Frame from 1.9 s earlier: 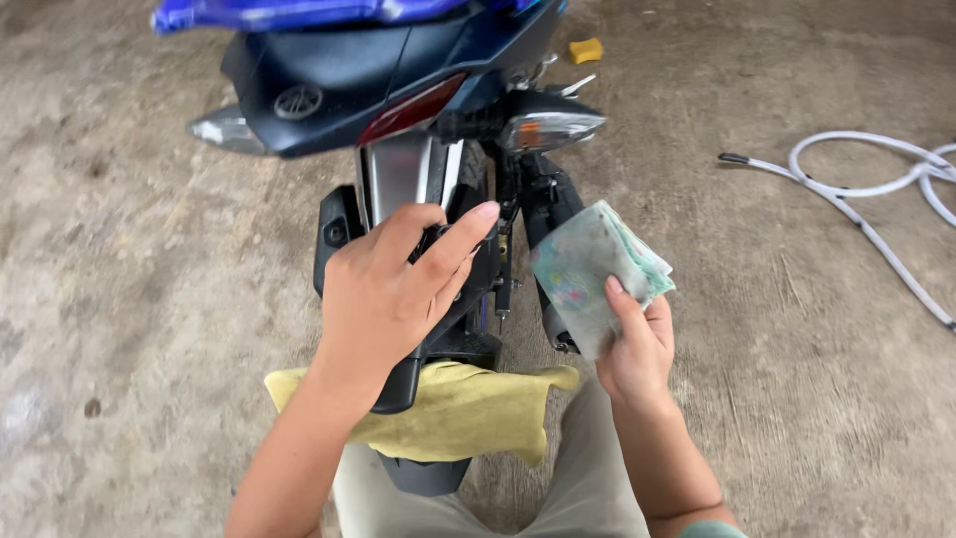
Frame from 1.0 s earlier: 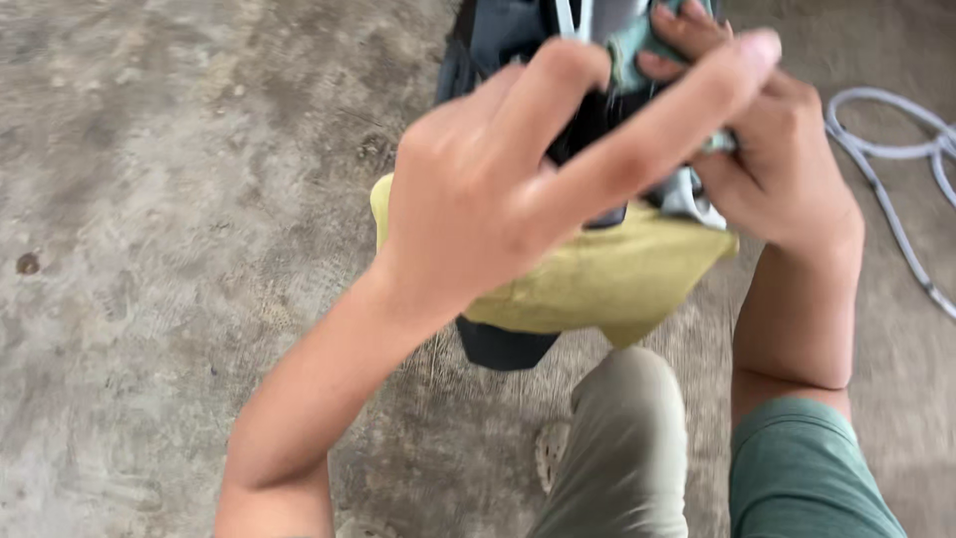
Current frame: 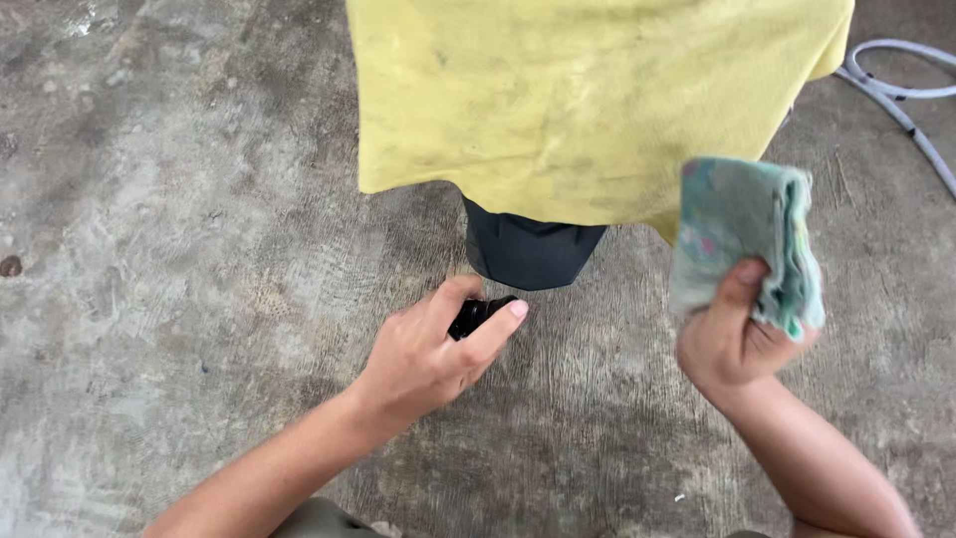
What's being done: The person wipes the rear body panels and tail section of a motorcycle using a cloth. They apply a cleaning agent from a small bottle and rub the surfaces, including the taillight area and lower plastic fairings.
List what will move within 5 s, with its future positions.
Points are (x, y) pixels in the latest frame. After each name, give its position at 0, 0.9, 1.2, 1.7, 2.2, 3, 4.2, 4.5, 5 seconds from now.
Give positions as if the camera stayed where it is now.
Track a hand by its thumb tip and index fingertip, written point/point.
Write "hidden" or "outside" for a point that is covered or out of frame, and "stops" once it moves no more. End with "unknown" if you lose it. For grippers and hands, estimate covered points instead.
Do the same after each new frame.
folded teal cloth: (744, 244) (646, 265) (651, 257) (668, 247) (562, 235) (533, 246) (553, 267) (522, 278) (531, 265)
small black spray bottle: (476, 317) (460, 285) (450, 270) (501, 303) (477, 339) (464, 351) (463, 338) (459, 338) (457, 333)
left hand: (510, 317)/(532, 294) (486, 299)/(497, 259) (481, 278)/(483, 238) (516, 323)/(542, 279) (494, 353)/(518, 326) (495, 357)/(505, 346) (507, 349)/(503, 328) (502, 350)/(497, 328) (501, 343)/(494, 323)
right hand: (752, 270)/(776, 228) (652, 263)/(658, 233) (658, 254)/(662, 226) (679, 246)/(689, 212) (561, 263)/(548, 217) (498, 274)/(477, 232) (530, 303)/(514, 265) (510, 312)/(489, 272) (520, 298)/(494, 268)

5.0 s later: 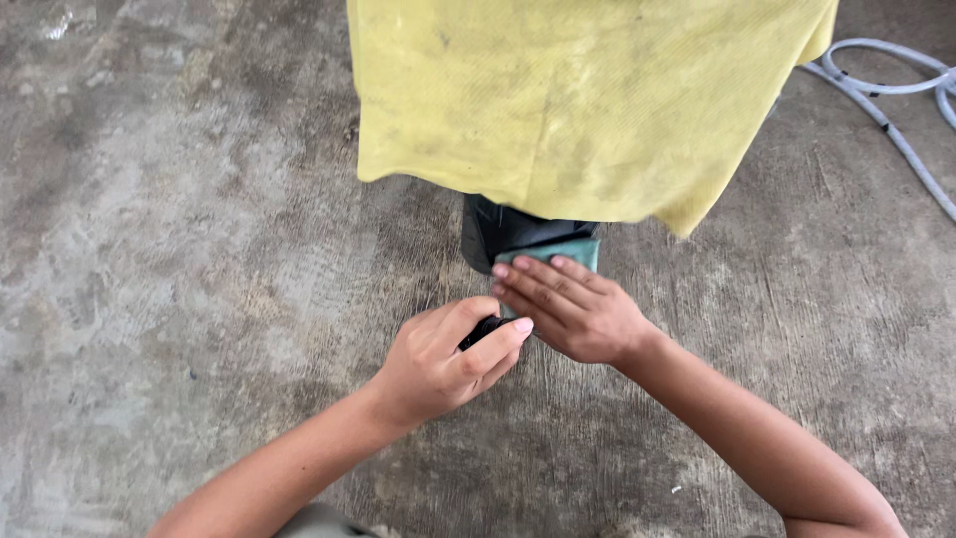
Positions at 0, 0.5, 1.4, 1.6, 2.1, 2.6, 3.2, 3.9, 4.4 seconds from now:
folded teal cloth: (547, 269) (566, 252) (566, 255) (568, 246) (537, 240) (530, 238) (559, 279) (571, 273) (617, 258)
small black spray bottle: (481, 332) (484, 332) (501, 314) (505, 309) (503, 306) (492, 307) (486, 311) (503, 314) (503, 313)
left hand: (520, 343)/(521, 325) (514, 337)/(517, 320) (525, 311)/(521, 290) (524, 301)/(521, 281) (520, 300)/(522, 271) (513, 299)/(512, 266) (509, 297)/(499, 269) (523, 304)/(523, 270) (522, 304)/(523, 269)
right hand: (533, 300)/(511, 271) (561, 277)/(552, 249) (548, 292)/(540, 253) (561, 280)/(554, 245) (527, 279)/(509, 229) (525, 274)/(503, 227) (541, 288)/(519, 256) (564, 306)/(551, 254) (620, 272)/(618, 233)

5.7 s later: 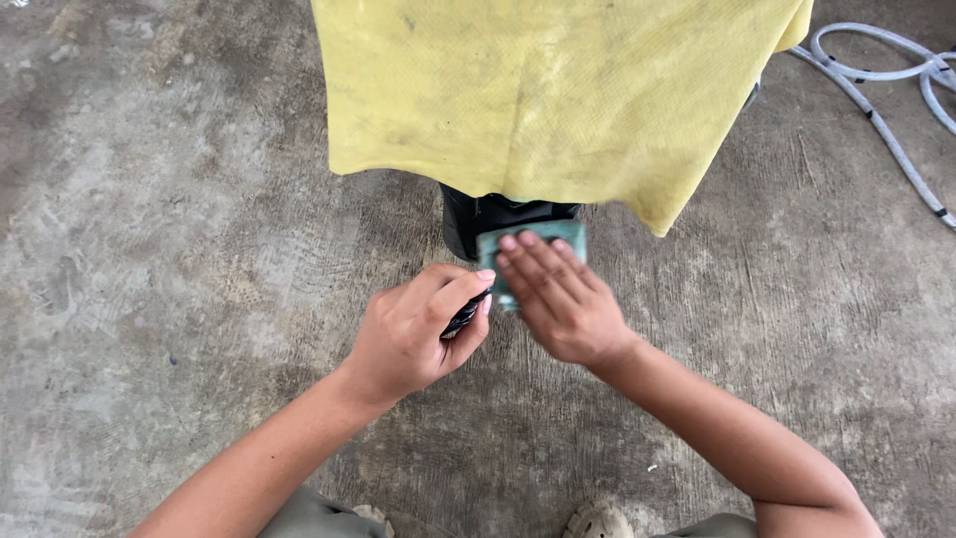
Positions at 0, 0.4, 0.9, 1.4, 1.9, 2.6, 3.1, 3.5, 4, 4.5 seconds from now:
folded teal cloth: (530, 259) (537, 253) (539, 259) (563, 232) (559, 217) (502, 235) (531, 261) (534, 261) (564, 234) (565, 234)
right hand: (515, 287)/(506, 248) (528, 289)/(517, 243) (524, 288)/(520, 248) (550, 265)/(547, 231) (543, 258)/(537, 213) (481, 279)/(457, 229) (513, 286)/(500, 250) (525, 286)/(508, 251) (548, 272)/(537, 231) (545, 264)/(530, 227)

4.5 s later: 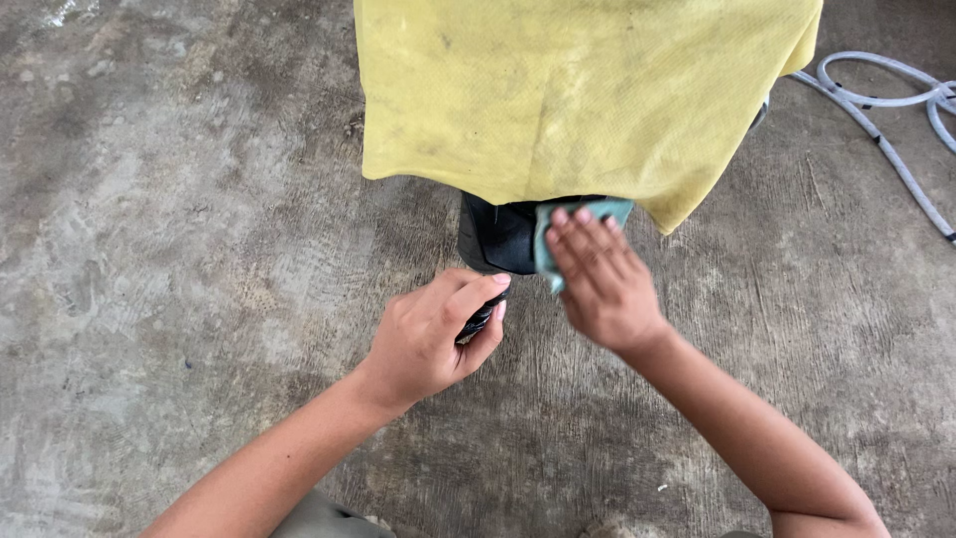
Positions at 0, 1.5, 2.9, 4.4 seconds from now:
folded teal cloth: (578, 238) (583, 222) (527, 252) (542, 236)
left hand: (503, 306)/(498, 272) (501, 302)/(492, 275) (499, 300)/(488, 268) (497, 293)/(483, 259)
right hand: (559, 268)/(544, 232) (557, 265)/(552, 223) (518, 287)/(495, 245) (521, 267)/(504, 221)

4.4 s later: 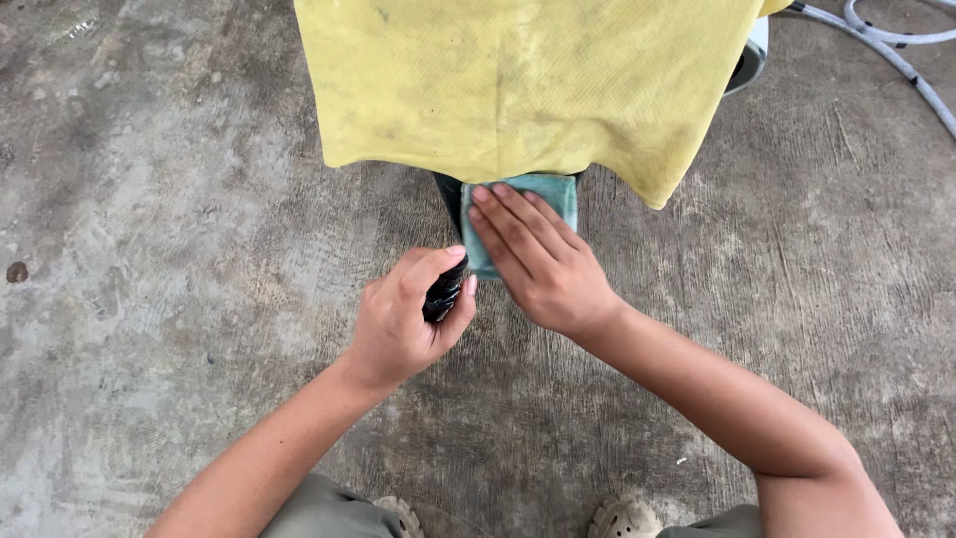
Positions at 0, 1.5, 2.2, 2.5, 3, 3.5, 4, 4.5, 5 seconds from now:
folded teal cloth: (518, 221) (551, 233) (533, 245) (508, 229) (517, 223) (593, 207) (579, 196) (582, 176) (558, 213)
right hand: (500, 256)/(477, 209) (530, 277)/(533, 227) (545, 272)/(508, 224) (526, 265)/(488, 215) (521, 249)/(483, 205) (584, 234)/(572, 193) (587, 225)/(560, 181) (595, 202)/(567, 161) (558, 233)/(534, 201)

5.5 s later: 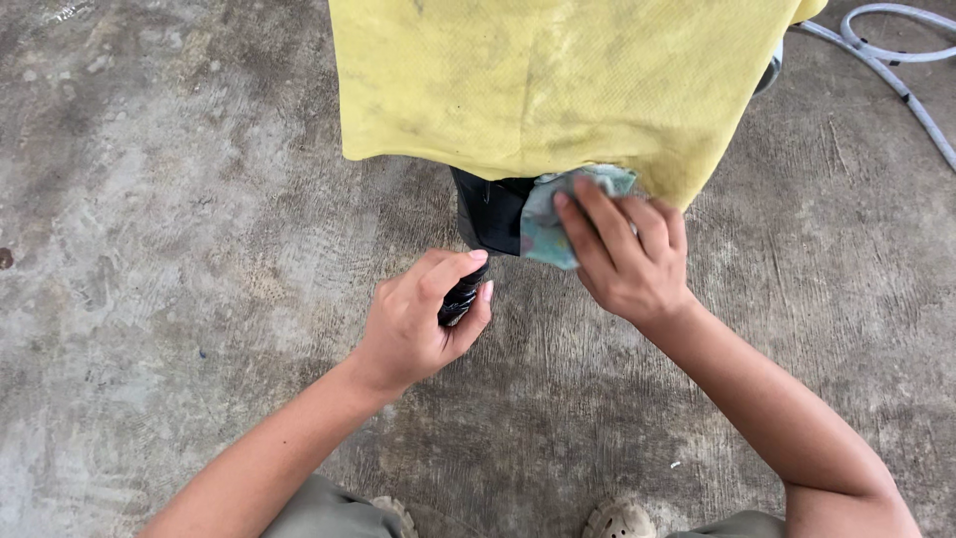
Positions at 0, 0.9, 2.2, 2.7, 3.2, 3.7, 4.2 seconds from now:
folded teal cloth: (574, 214) (531, 200) (511, 234) (526, 202) (534, 252) (543, 238) (506, 231)
left hand: (489, 286)/(473, 254) (482, 280)/(462, 246) (492, 289)/(476, 254) (483, 293)/(467, 255) (482, 292)/(463, 256) (478, 291)/(455, 259) (483, 292)/(463, 257)
right hand: (579, 225)/(560, 191) (529, 222)/(521, 165) (486, 275)/(485, 212) (468, 256)/(502, 167) (508, 294)/(484, 249) (526, 264)/(510, 216) (482, 274)/(463, 234)

